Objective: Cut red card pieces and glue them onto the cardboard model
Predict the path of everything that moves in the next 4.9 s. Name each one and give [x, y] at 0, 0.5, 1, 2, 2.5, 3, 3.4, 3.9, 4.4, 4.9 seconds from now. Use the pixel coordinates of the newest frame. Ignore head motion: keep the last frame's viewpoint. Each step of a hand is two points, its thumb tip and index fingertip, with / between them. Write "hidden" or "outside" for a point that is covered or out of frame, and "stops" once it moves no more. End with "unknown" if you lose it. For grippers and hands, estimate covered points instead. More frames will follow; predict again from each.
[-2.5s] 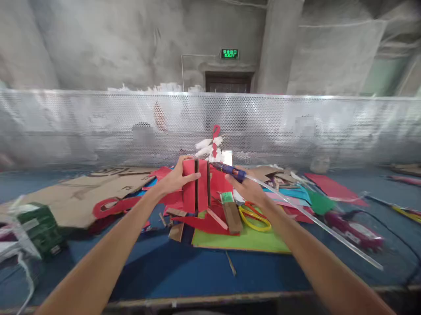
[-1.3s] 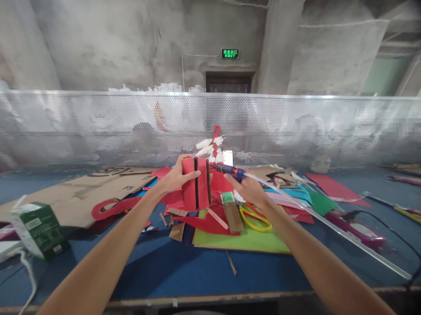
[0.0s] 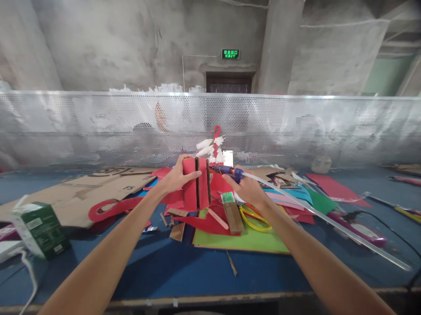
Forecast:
red-covered cardboard model: [196, 184] [194, 182] [195, 183] [193, 183] [191, 181] [190, 181] [189, 181] stops
blue hot glue gun: [231, 173] [229, 176] [230, 175] [227, 177] [225, 181] [224, 184] [224, 183] [223, 186] stops
left hand: [201, 171]/[193, 159] [197, 169]/[189, 158] [200, 171]/[192, 159] [197, 170]/[189, 160] [195, 168]/[185, 159] [194, 168]/[184, 159] [193, 167]/[183, 159] [191, 167]/[182, 160] [190, 166]/[182, 160] [188, 166]/[179, 161]

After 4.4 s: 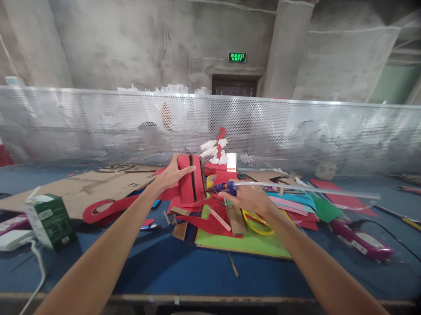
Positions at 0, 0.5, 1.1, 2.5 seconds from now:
blue hot glue gun: [226, 187] [226, 189] [228, 185] [232, 177]
left hand: [195, 166]/[187, 160] [193, 166]/[184, 160] [198, 169]/[190, 161] [201, 173]/[196, 162]
right hand: [220, 192]/[228, 195] [221, 193]/[229, 196] [223, 188]/[230, 190] [226, 181]/[232, 184]

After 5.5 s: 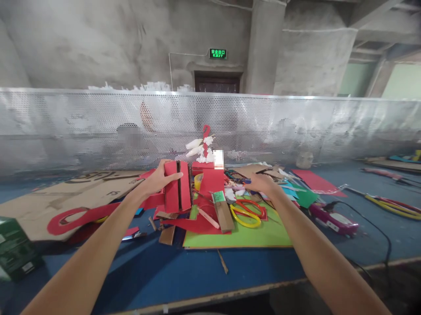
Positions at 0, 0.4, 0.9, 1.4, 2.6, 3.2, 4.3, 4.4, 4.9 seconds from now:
red-covered cardboard model: [178, 186] [178, 187] [182, 185] [190, 185] [192, 186] [192, 187] [194, 170] [194, 170] [191, 187]
cardboard strip with green label: [223, 211] [223, 211] [214, 182] [208, 183] [206, 184] [206, 184] [208, 177] [208, 177] [204, 185]
left hand: [183, 173]/[174, 165] [183, 174]/[175, 165] [187, 173]/[178, 162] [194, 173]/[184, 160] [198, 174]/[187, 162] [198, 174]/[187, 161] [198, 190]/[189, 160] [198, 189]/[189, 159] [196, 175]/[189, 156]
right hand: [244, 186]/[248, 182] [215, 207]/[219, 199] [211, 180]/[216, 175] [207, 179]/[205, 172] [206, 179]/[203, 174] [205, 181]/[206, 174] [207, 184]/[209, 164] [207, 184]/[209, 164] [203, 181]/[207, 166]

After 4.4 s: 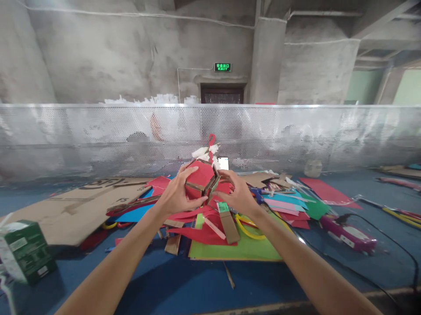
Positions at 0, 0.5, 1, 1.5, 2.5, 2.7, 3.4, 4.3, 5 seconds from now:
red-covered cardboard model: [201, 179] [197, 195] [196, 197] [194, 198] [196, 197] [197, 197] [199, 190] [194, 194] [190, 196]
cardboard strip with green label: [214, 186] [210, 194] [207, 196] [205, 196] [208, 197] [209, 197] [210, 190] [205, 192] [202, 195]
left hand: [204, 198]/[196, 168] [202, 184]/[196, 165] [200, 182]/[195, 176] [197, 185]/[193, 181] [199, 182]/[194, 177] [201, 182]/[194, 176] [204, 183]/[198, 162] [197, 192]/[203, 166] [186, 192]/[204, 178]
right hand: [213, 192]/[215, 173] [209, 189]/[213, 175] [206, 196]/[210, 182] [206, 200]/[204, 184] [208, 195]/[211, 183] [208, 195]/[212, 184] [210, 194]/[215, 178] [205, 197]/[211, 183] [202, 201]/[206, 185]

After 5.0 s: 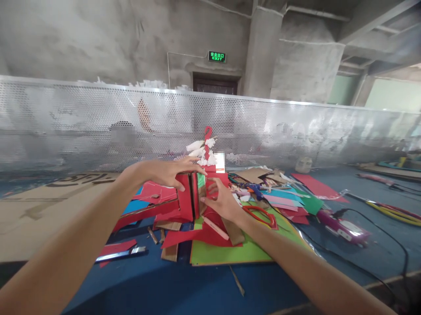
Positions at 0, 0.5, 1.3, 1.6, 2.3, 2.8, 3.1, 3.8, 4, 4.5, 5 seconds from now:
red-covered cardboard model: [189, 194] [190, 194] [190, 194] [190, 194] [208, 172] [209, 173] [206, 176] [193, 190] [191, 189] [188, 191] [188, 192]
cardboard strip with green label: [202, 192] [202, 193] [203, 191] [202, 190] [214, 179] [215, 179] [212, 182] [204, 187] [203, 186] [198, 189] [198, 190]
left hand: [184, 190]/[204, 174] [185, 189]/[203, 177] [202, 178]/[206, 162] [204, 179]/[207, 168] [216, 191]/[227, 160] [218, 185]/[229, 169] [215, 186]/[222, 170] [205, 169]/[212, 157] [204, 169]/[212, 159] [200, 169]/[203, 165] [203, 173]/[202, 163]
right hand: [201, 199]/[206, 181] [202, 199]/[207, 181] [201, 201]/[203, 185] [201, 201]/[204, 187] [213, 186]/[218, 178] [215, 185]/[218, 176] [213, 188]/[216, 178] [205, 191]/[210, 179] [202, 190]/[208, 177] [197, 192]/[201, 174] [197, 193]/[202, 176]

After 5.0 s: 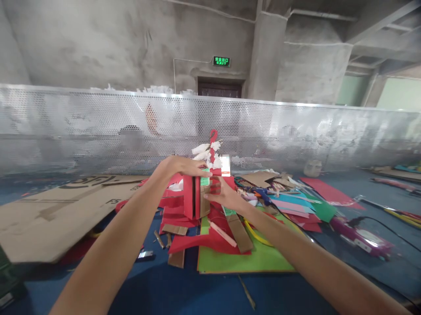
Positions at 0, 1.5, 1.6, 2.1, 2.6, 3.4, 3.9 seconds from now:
red-covered cardboard model: [195, 196] [194, 193] [194, 194] [194, 195] [202, 183] [203, 186] [199, 193]
cardboard strip with green label: [205, 193] [205, 189] [205, 190] [205, 191] [210, 186] [211, 188] [209, 192]
left hand: [210, 176]/[208, 166] [205, 173]/[203, 166] [206, 174]/[203, 166] [203, 182]/[207, 166] [201, 189]/[221, 158] [209, 185]/[217, 159] [209, 179]/[212, 165]
right hand: [204, 196]/[209, 179] [200, 203]/[210, 194] [200, 203]/[210, 193] [200, 202]/[209, 194] [211, 186]/[213, 184] [212, 187]/[218, 185] [209, 190]/[215, 186]

